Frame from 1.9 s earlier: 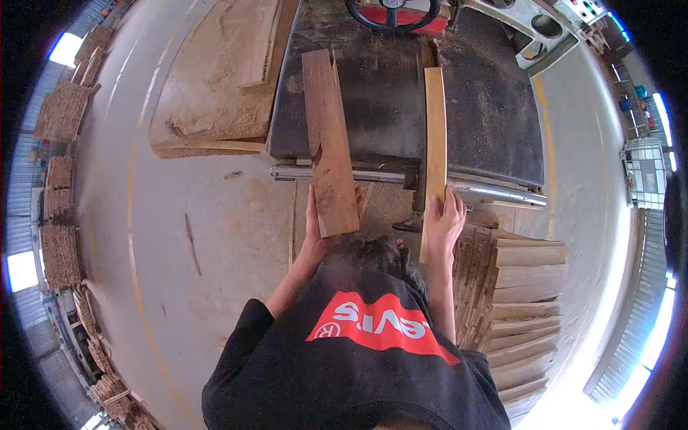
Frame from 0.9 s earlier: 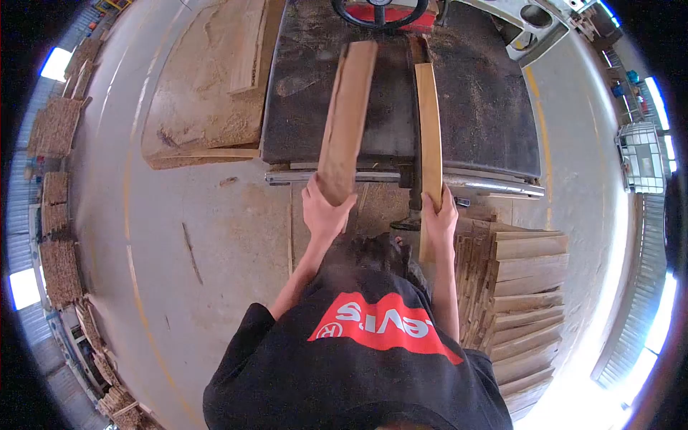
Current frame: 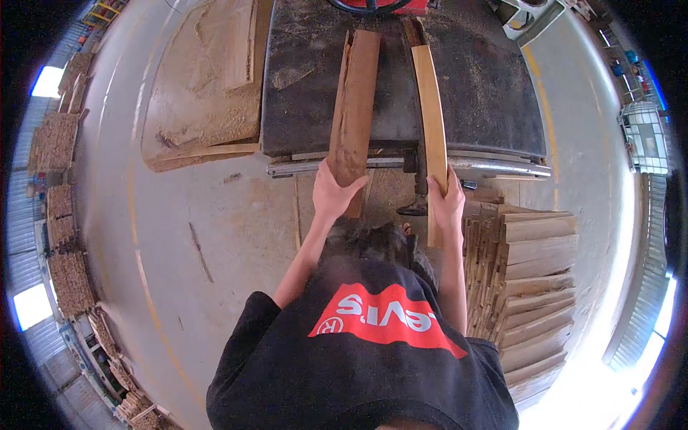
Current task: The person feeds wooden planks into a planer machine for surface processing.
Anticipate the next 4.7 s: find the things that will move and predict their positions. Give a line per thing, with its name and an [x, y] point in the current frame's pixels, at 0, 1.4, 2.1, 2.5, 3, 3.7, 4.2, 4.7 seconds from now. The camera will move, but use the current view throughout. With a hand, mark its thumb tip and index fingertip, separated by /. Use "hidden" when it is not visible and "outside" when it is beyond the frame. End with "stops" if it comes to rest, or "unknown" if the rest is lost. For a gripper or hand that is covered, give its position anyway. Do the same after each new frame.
reddish-brown plank with dark knot: [354, 118] [338, 129] [336, 128] [324, 125] stops
narrow pale wooden strip: [434, 140] [434, 141] [404, 142] [341, 124] stops
left hand: [365, 177]/[329, 157] [338, 163]/[339, 163] [339, 157]/[336, 153] [329, 157]/[335, 155] [337, 161]/[323, 146] [343, 163]/[331, 143] stops
right hand: [431, 178]/[448, 166] [436, 183]/[450, 168] [417, 185]/[425, 165] [358, 152]/[359, 138] [346, 179]/[349, 142] [343, 179]/[345, 141] stops

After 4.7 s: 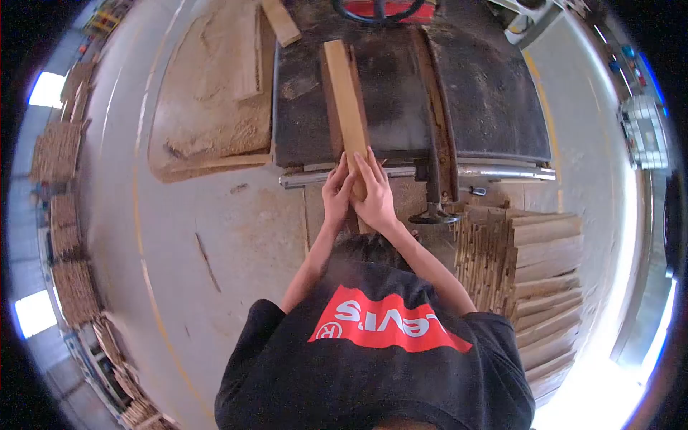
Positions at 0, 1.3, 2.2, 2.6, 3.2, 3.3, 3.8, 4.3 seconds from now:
reddish-brown plank with dark knot: [337, 131] [340, 127] [355, 121] [345, 135] [341, 136] [341, 134] [334, 138] [338, 143]
narrow pale wooden strip: [351, 131] [354, 130] [344, 125] [330, 137] [312, 135] [310, 136] [307, 146] [308, 148]
left hand: [353, 175]/[344, 156] [357, 174]/[341, 151] [354, 181]/[353, 173] [359, 159]/[347, 154] [345, 171]/[339, 165] [345, 172]/[342, 164] [349, 180]/[345, 173] [348, 181]/[344, 174]
right hand: [355, 190]/[359, 154] [356, 196]/[362, 156] [368, 194]/[387, 183] [377, 204]/[384, 186] [364, 222]/[370, 189] [367, 220]/[375, 186] [373, 225]/[384, 185] [380, 211]/[399, 186]

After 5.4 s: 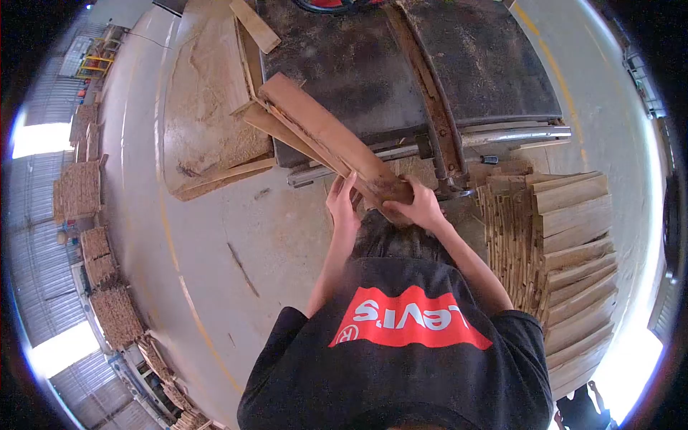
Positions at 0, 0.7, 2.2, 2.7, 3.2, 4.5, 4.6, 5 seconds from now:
reddish-brown plank with dark knot: [334, 143] [339, 141] [364, 114] [374, 102] [379, 91] [378, 71] [376, 64] [370, 40]
narrow pale wooden strip: [306, 149] [308, 155] [275, 175] [260, 184] [226, 164] stops
left hand: [352, 173]/[346, 168] [328, 172]/[336, 169] [293, 176]/[270, 181] [272, 186]/[259, 186] [237, 160]/[218, 165] [391, 142]/[373, 94] [390, 137]/[372, 89] [382, 111]/[366, 63]
right hand: [387, 204]/[404, 175] [383, 212]/[401, 170] [391, 167]/[394, 171] [394, 146]/[398, 152] [396, 130]/[403, 145] [387, 112]/[391, 91] [386, 106]/[390, 86] [377, 75]/[382, 58]

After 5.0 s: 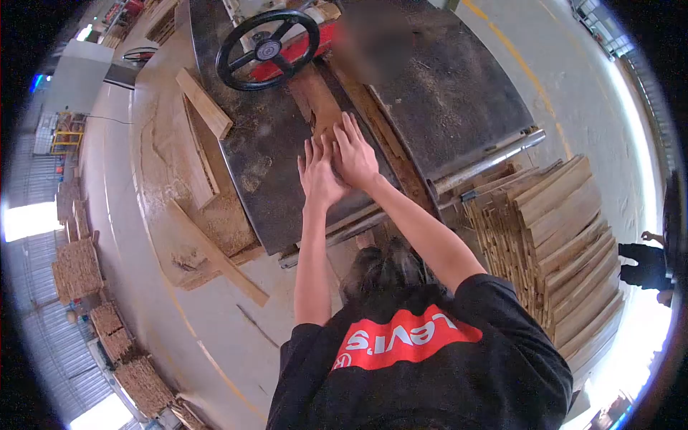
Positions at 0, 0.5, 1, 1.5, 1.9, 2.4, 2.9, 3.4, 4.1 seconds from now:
reddish-brown plank with dark knot: [321, 107] [307, 87] [299, 88] hidden hidden hidden hidden hidden hidden
light tan plank: [203, 103] [203, 103] [199, 101] [227, 132] [263, 178] [308, 221] [341, 209] [345, 219] [342, 216]
left hand: [351, 180]/[324, 135] [342, 143]/[304, 105] [234, 120]/[215, 124] [266, 153]/[246, 153] [287, 229]/[296, 216] [317, 238]/[345, 221] [349, 223]/[365, 221] [341, 221]/[358, 214] [342, 217]/[360, 209]
right hand: [338, 145]/[339, 124] [319, 108]/[319, 93] [303, 87]/[302, 82] [353, 188]/[347, 172] [343, 247]/[335, 204] [388, 274]/[366, 246] [401, 278]/[410, 236] [408, 282]/[408, 259] [410, 280]/[406, 249]

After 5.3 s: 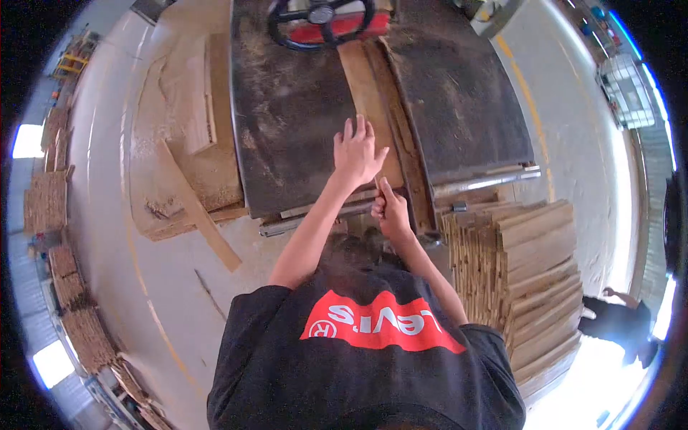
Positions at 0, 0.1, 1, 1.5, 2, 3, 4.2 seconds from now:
narrow pale wooden strip: [197, 211] [197, 211] [197, 211] [197, 211] [197, 208] [371, 160] [376, 122]
light tan plank: [372, 110] [363, 97] [343, 63] [343, 63] hidden hidden hidden
wide tan plank: hidden hidden [201, 102] [303, 162] [332, 162] [336, 165] [342, 109]
left hand: [384, 149]/[367, 122] [378, 133]/[363, 108] [219, 133]/[207, 134] [291, 228]/[307, 219] [231, 227]/[208, 227] [377, 255]/[334, 199] [358, 189]/[340, 126]
right hand: [384, 179]/[377, 193] [381, 164]/[376, 178] [363, 120]/[352, 131] [339, 187]/[327, 196] [369, 208]/[371, 209] [374, 230]/[393, 201] [375, 174]/[380, 152]

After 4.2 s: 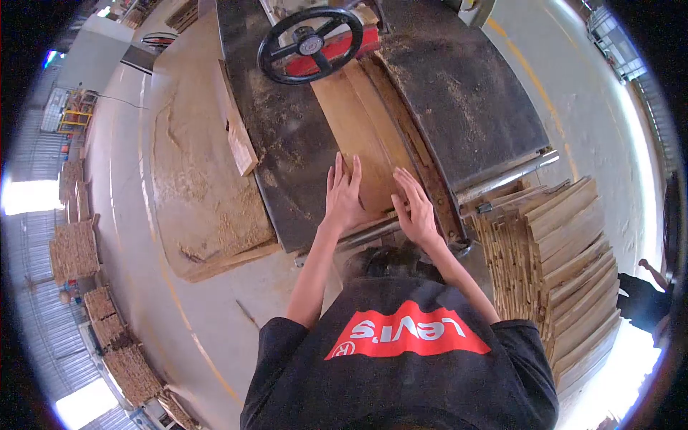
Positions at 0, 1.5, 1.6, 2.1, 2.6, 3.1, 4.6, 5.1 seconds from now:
reddish-brown plank with dark knot: [237, 124] [241, 136] [257, 153] [308, 206] [327, 216] [356, 191] [367, 99] [361, 90]
narrow pale wooden strip: [389, 142] [387, 130] [386, 131] [393, 141] [392, 141] [407, 168] [421, 152] [422, 155]
wide tan plank: [353, 138] [316, 83] [316, 83] hidden hidden hidden hidden hidden
left hand: [383, 210]/[355, 153] [248, 175]/[251, 170] [261, 198]/[273, 185] [310, 252]/[333, 230] [333, 262]/[351, 242] [391, 247]/[361, 228] [392, 150]/[361, 104] [387, 145]/[366, 124]
right hand: [396, 195]/[398, 173] [399, 196]/[394, 181] [399, 196]/[393, 182] [395, 198]/[391, 185] [405, 207]/[395, 178] [432, 213]/[437, 183] [445, 213]/[452, 189] [447, 211]/[455, 192]

